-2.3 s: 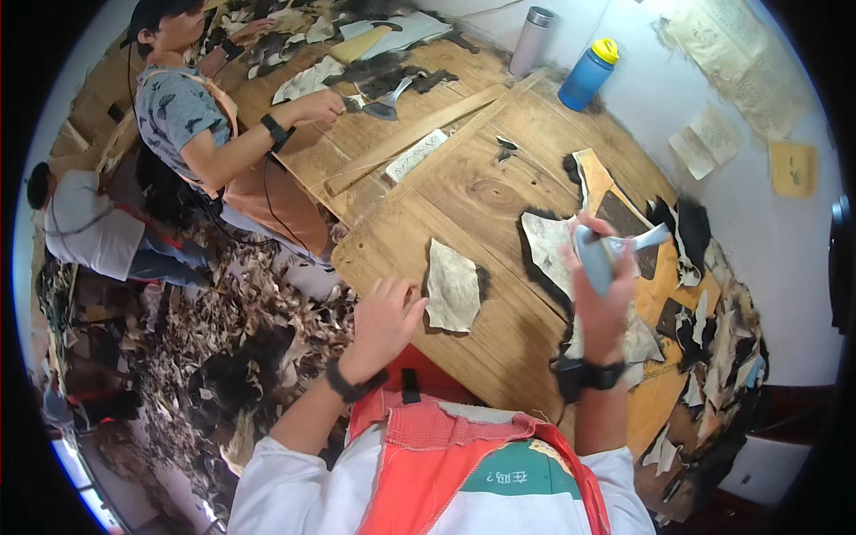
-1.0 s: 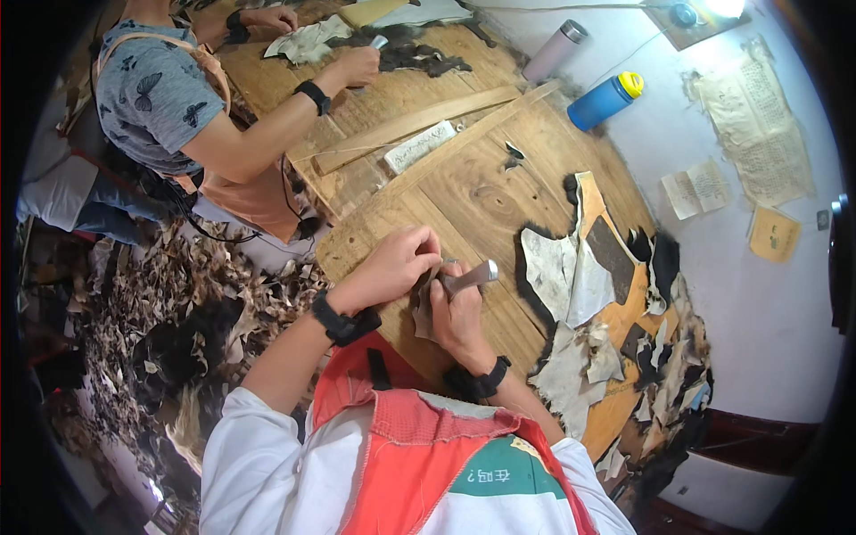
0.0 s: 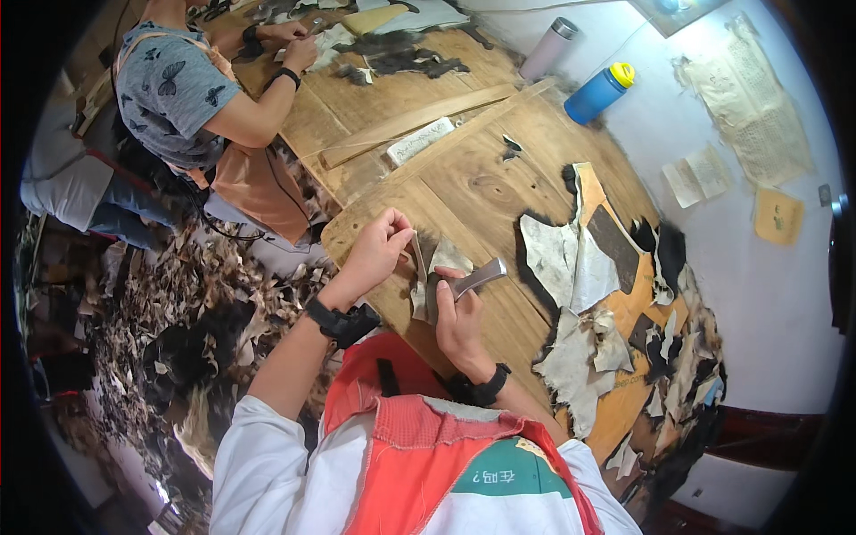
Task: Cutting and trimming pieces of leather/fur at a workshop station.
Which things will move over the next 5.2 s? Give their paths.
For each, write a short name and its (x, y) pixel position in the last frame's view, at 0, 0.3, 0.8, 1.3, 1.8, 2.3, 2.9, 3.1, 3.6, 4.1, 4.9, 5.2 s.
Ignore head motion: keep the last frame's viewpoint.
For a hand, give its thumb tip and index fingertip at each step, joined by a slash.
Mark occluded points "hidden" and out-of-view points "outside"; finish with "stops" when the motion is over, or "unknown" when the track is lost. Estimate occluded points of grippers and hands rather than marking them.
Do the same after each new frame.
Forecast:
metal fur-cutting knife: (463, 282) (459, 282) (456, 303) (595, 304) (573, 284) (541, 256) (589, 316) (590, 345) (544, 277) (565, 276) (592, 275) (592, 269)
small pale fur piece with dark edge: (447, 267) (445, 267) (444, 270) (454, 282) (467, 306) (479, 270) (508, 241) (507, 247) (498, 235) (503, 235) (503, 236) (511, 251)
thin hide strip: (419, 261) (421, 268) (306, 231) hidden hidden hidden hidden hidden hidden hidden hidden hidden
orange vest-shaped template with white back: (603, 246) (603, 246) (603, 246) (603, 246) (603, 246) (603, 246) (606, 251) (613, 247) (592, 231) (607, 243) stops
left hand: (412, 233)/(409, 233) (421, 238)/(418, 239) (317, 221)/(312, 215) (452, 300)/(431, 292) (478, 278)/(475, 273) (473, 234)/(457, 230) (503, 204)/(495, 207) (496, 213)/(490, 212) (494, 205)/(493, 200) (545, 305)/(572, 278) (538, 317)/(560, 279) (491, 290)/(513, 242)
right hand: (443, 284)/(437, 274) (438, 286)/(435, 275) (428, 316)/(424, 304) (592, 314)/(600, 308) (581, 318)/(583, 309) (523, 291)/(531, 254) (579, 314)/(597, 309) (569, 299)/(592, 285) (540, 293)/(540, 273) (598, 315)/(610, 313) (595, 287)/(600, 270) (590, 278)/(596, 259)

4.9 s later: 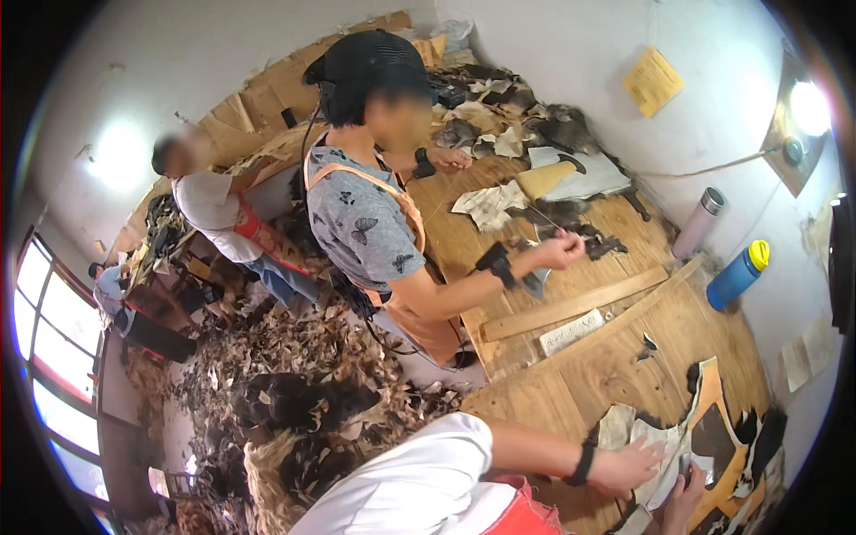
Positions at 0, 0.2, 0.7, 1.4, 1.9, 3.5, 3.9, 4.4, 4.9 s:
metal fur-cutting knife: (685, 468) (684, 466) (675, 487) stops
small pale fur piece with dark edge: (615, 427) (614, 445) (611, 455) (613, 457) (614, 458) (601, 434) stops
left hand: (619, 501)/(655, 469) (588, 469)/(624, 431) (606, 458)/(640, 428) (602, 473)/(637, 433) (608, 471)/(638, 434) (577, 521)/(600, 486) (554, 519)/(576, 490) (540, 505)/(561, 482) (554, 513)/(559, 476)
right hand: (683, 480)/(694, 464) (679, 474)/(691, 456) (617, 469)/(627, 467) (613, 468)/(621, 475) (618, 473)/(624, 475) outside outside unknown

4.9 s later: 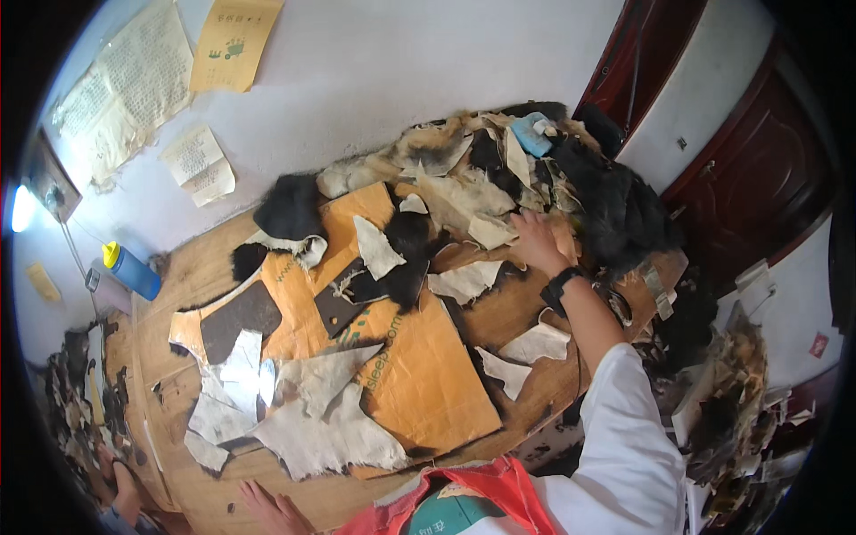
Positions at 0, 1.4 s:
right hand: (514, 234)/(514, 226) (494, 209)/(493, 202)

